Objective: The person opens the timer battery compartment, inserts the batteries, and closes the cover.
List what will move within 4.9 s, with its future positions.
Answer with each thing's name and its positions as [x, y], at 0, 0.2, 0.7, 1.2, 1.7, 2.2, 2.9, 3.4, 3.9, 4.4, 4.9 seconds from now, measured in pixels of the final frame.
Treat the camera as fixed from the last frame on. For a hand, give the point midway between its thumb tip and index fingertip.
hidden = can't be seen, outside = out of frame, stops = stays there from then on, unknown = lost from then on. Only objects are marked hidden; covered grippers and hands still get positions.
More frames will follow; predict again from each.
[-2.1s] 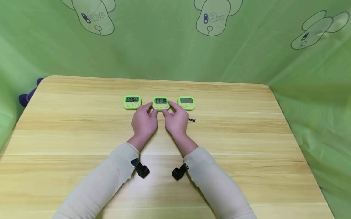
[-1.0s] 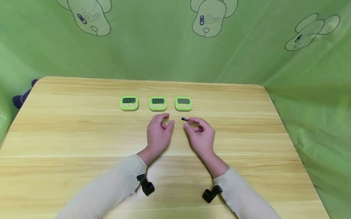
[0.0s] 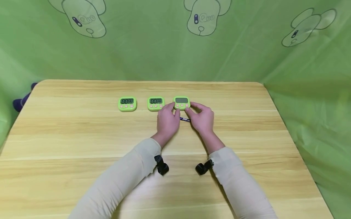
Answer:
green digital timer: [182, 103] [182, 102] [181, 108] [171, 117] [167, 123] [167, 123] [168, 127] [168, 127] [167, 127] [166, 125] [166, 124]
green battery cover: hidden hidden hidden hidden [173, 122] [173, 123] [174, 127] [174, 127] [175, 126] [175, 124] [184, 127]
left hand: [185, 106] [186, 106] [183, 111] [175, 119] [171, 119] [169, 119] [173, 122] [173, 123] [172, 122] [170, 120] [170, 120]
right hand: [196, 105] [197, 105] [197, 112] [186, 122] [182, 125] [182, 121] [182, 122] [181, 123] [182, 122] [183, 121] [192, 127]

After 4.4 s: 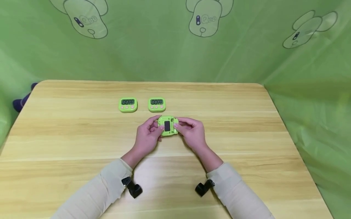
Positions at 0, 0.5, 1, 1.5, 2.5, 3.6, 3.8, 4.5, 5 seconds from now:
small black battery: [185, 120] [185, 120] [185, 120] [187, 119] [180, 123] [172, 124] stops
green battery cover: [176, 125] [185, 128] [186, 132] stops
right hand: [184, 122] [193, 128] [197, 122] [196, 120] [188, 124] [183, 125] [180, 124] [180, 122] [193, 121]

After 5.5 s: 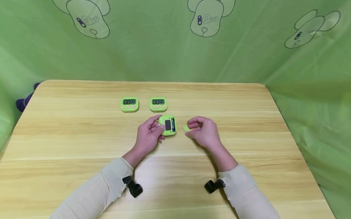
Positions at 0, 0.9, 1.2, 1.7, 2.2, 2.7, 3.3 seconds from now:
green digital timer: [168, 125] [168, 126] [168, 127] [168, 128] [169, 122] [181, 118] [185, 105]
green battery cover: [186, 129] [176, 126] [174, 127] [175, 128] [176, 121] hidden hidden
left hand: [172, 120] [173, 121] [173, 121] [173, 121] [173, 119] [185, 118] [188, 107]
right hand: [195, 128] [185, 123] [184, 123] [183, 127] [184, 126] [196, 122] [200, 108]

